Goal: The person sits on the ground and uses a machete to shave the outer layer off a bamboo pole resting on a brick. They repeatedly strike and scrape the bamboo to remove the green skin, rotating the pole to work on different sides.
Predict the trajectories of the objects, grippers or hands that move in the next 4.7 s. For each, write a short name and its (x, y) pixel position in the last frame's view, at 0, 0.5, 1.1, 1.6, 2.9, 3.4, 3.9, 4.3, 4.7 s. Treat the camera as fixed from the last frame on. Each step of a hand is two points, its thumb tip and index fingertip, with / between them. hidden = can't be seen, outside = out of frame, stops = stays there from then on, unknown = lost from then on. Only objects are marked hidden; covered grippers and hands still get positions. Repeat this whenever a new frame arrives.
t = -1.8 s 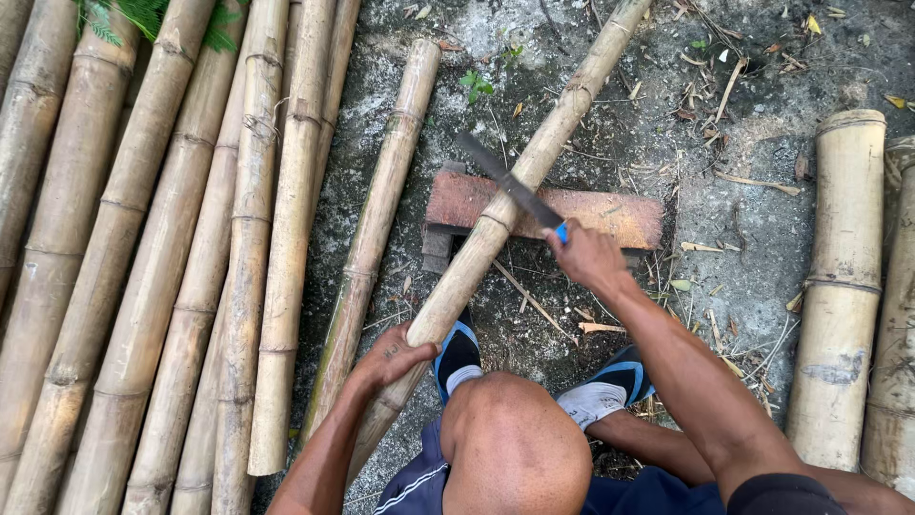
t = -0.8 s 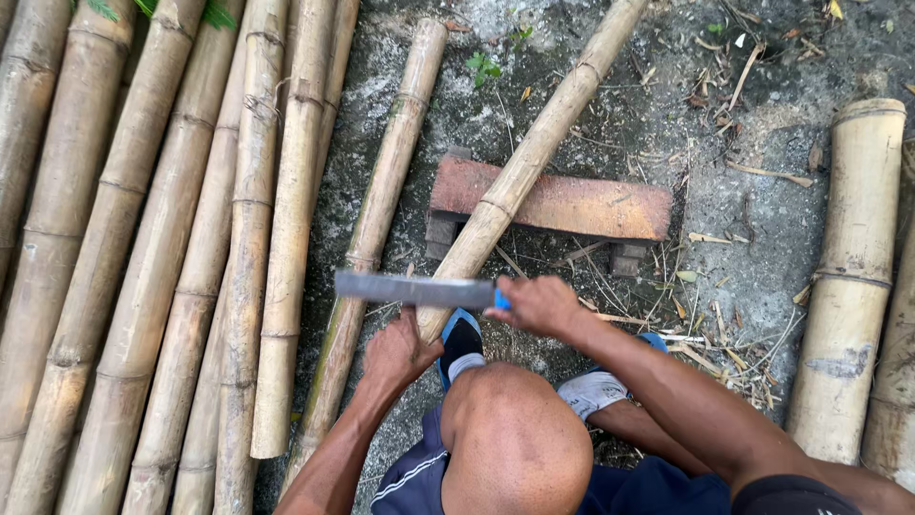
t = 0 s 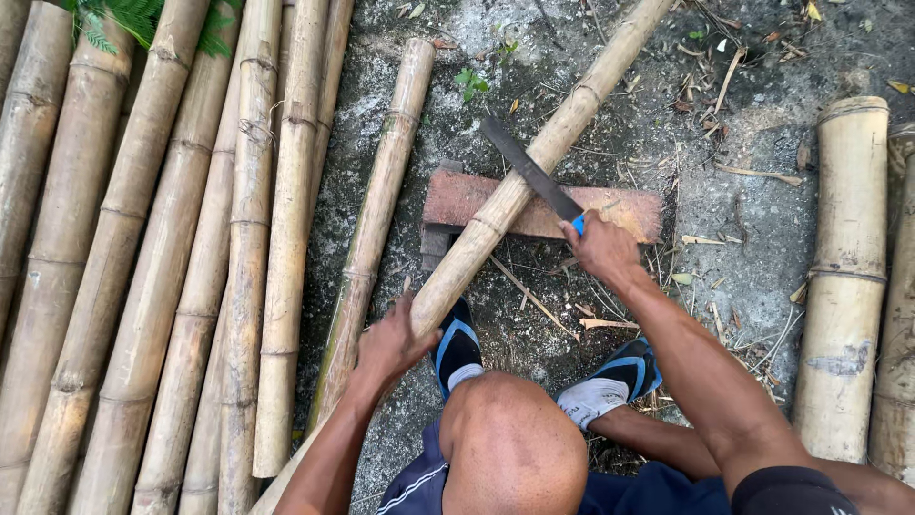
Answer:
machete with blue handle: (539, 180) (541, 195) (531, 213) (482, 216) (542, 193) (494, 213) (622, 164) (451, 293) (516, 195)
long bamboo pole with patches of green skin: (475, 246) (464, 252) (468, 253) (459, 266) (450, 283) (456, 274) (455, 278) (462, 266) (442, 277)
left hand: (439, 333)/(406, 291) (436, 323)/(409, 276) (440, 317)/(416, 279) (413, 358)/(385, 323) (412, 363)/(385, 316) (417, 358)/(390, 316) (416, 358)/(387, 322) (414, 352)/(384, 318) (411, 349)/(382, 301)
right hand: (564, 222)/(588, 229) (565, 251)/(589, 248) (568, 267)/(588, 249) (517, 261)/(543, 255) (559, 241)/(585, 251) (526, 264)/(555, 263) (629, 213)/(654, 219) (501, 316)/(528, 297) (536, 243)/(561, 243)

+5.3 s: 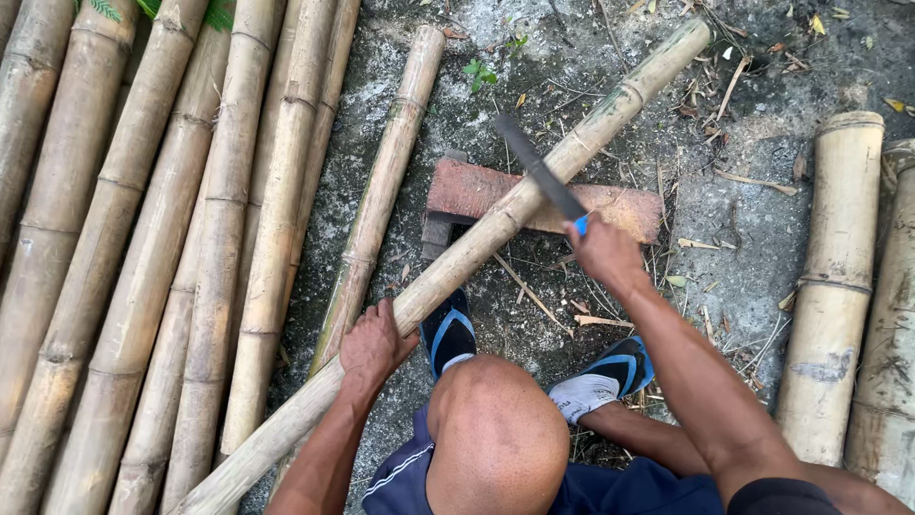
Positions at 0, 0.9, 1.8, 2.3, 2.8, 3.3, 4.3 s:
machete with blue handle: (548, 180) (487, 223) (539, 180) (487, 219) (471, 233) (438, 289) (535, 183)
right hand: (567, 224)/(594, 228) (516, 260)/(544, 257) (553, 228)/(575, 236) (517, 263)/(541, 257) (509, 272)/(536, 262) (489, 298)/(515, 285) (552, 238)/(577, 243)

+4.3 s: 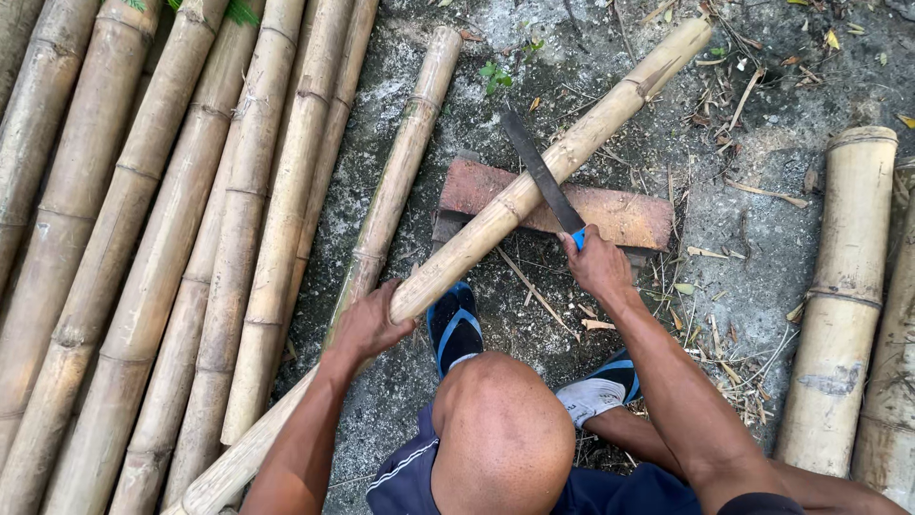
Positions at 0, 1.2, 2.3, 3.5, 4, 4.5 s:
machete with blue handle: (546, 183) (556, 165) (548, 164) (453, 248) (468, 234) (481, 219)
right hand: (562, 238)/(587, 244) (562, 210)/(575, 230) (562, 211)/(587, 216) (491, 293)/(519, 280) (503, 280)/(530, 271) (510, 264)/(536, 260)

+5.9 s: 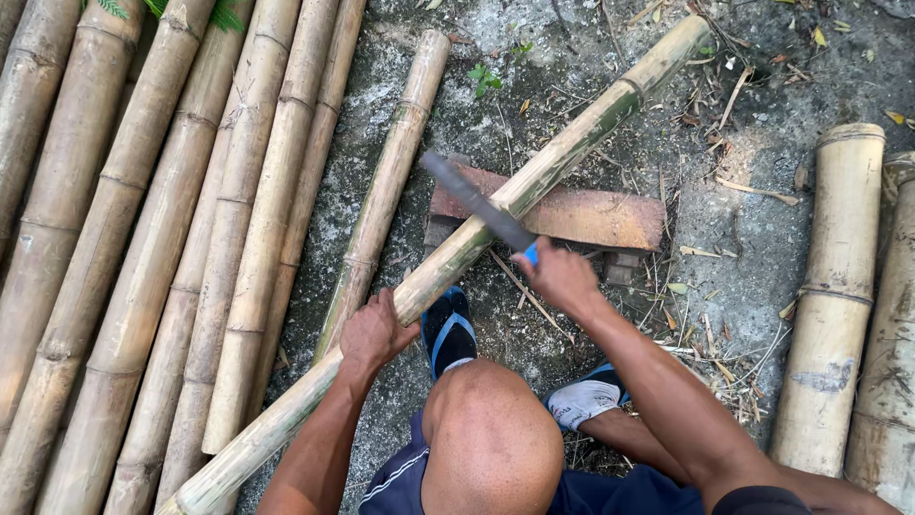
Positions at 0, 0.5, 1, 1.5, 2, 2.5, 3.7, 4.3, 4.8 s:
machete with blue handle: (488, 212) (503, 200) (513, 191) (550, 174) (472, 219) (499, 201) (567, 197) (542, 207) (526, 213)
long bamboo pole with patches of green skin: (442, 266) (446, 263) (443, 266) (448, 266) (441, 273) (446, 268) (499, 258) (443, 276) (438, 288)
left hand: (420, 322)/(387, 294) (418, 324)/(390, 301) (418, 326)/(394, 299) (417, 332)/(398, 302) (424, 327)/(390, 291) (420, 325)/(391, 298) (491, 299)/(470, 244) (432, 327)/(413, 268) (428, 333)/(407, 278)
right hand: (518, 254)/(543, 253) (524, 239)/(551, 235) (536, 233)/(562, 233) (570, 215)/(595, 217) (499, 267)/(523, 263) (526, 240)/(551, 239) (578, 246)/(600, 256) (562, 270)/(583, 259) (547, 269)/(571, 266)

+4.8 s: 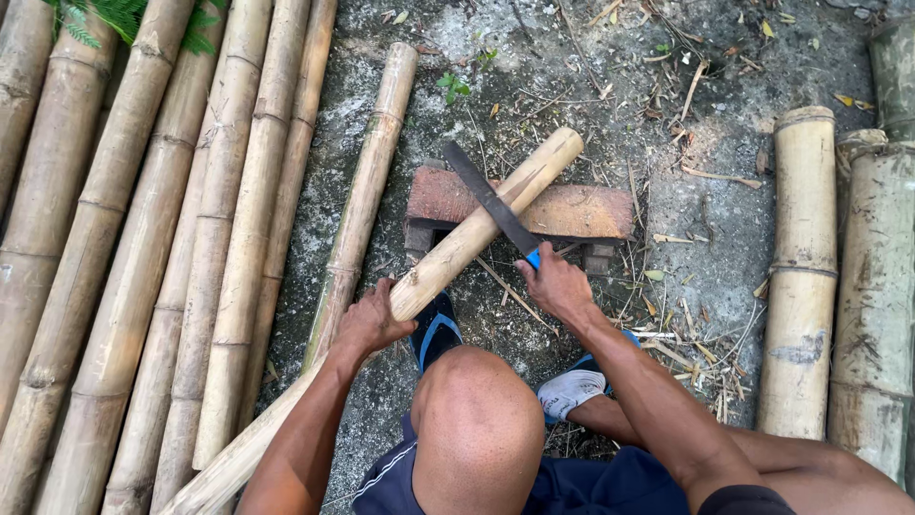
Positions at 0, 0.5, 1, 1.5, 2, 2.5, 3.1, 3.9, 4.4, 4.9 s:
machete with blue handle: (497, 209) (493, 203) (531, 180) (461, 226) (551, 189) (419, 273) (483, 214) (498, 196) (535, 179) (473, 218)
long bamboo pole with patches of green skin: (419, 286) (423, 286) (411, 298) (417, 292) (412, 302) (403, 300) (405, 293) (407, 293) (411, 301) (415, 287)
left hand: (411, 330)/(389, 278) (418, 327)/(395, 289) (410, 337)/(380, 295) (414, 327)/(389, 290) (409, 340)/(381, 299) (411, 324)/(376, 298) (409, 325)/(375, 298) (411, 326)/(384, 299) (414, 332)/(390, 305) (411, 328)/(379, 291)
right hand: (521, 260)/(544, 257) (518, 248)/(545, 247) (547, 219)/(575, 224) (496, 267)/(521, 267) (568, 238)/(592, 240) (467, 305)/(489, 287) (511, 253)/(536, 253) (524, 235)/(547, 239) (552, 221)/(571, 229) (497, 263)/(519, 269)

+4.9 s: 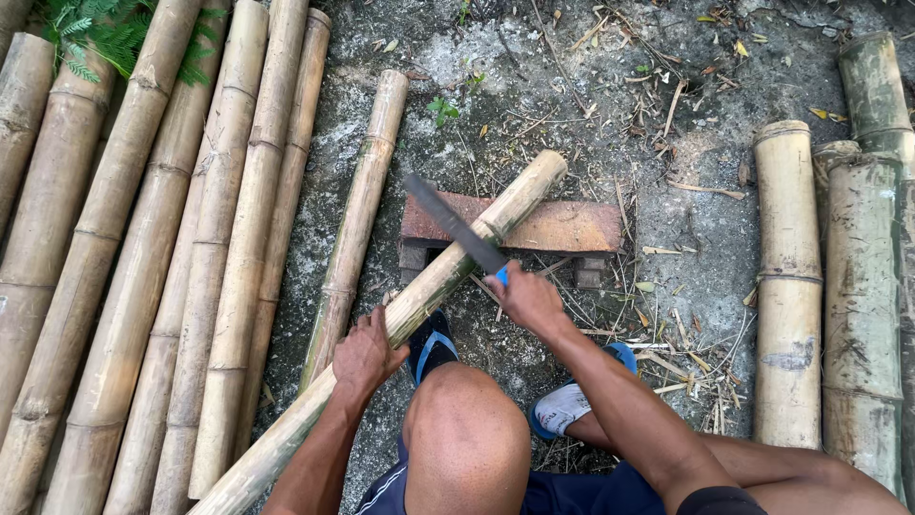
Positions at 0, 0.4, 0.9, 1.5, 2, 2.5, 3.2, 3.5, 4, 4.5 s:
machete with blue handle: (465, 235) (535, 183) (536, 187) (531, 185) (500, 201) (537, 184) (487, 210) (475, 219) (489, 203) (524, 180)
right hand: (490, 279)/(512, 283) (542, 230)/(562, 240) (545, 234)/(553, 244) (540, 230)/(554, 243) (519, 244)/(542, 247) (542, 228)/(563, 239) (509, 247)/(534, 246) (501, 259)/(523, 258) (506, 246)/(529, 247) (532, 219)/(554, 234)

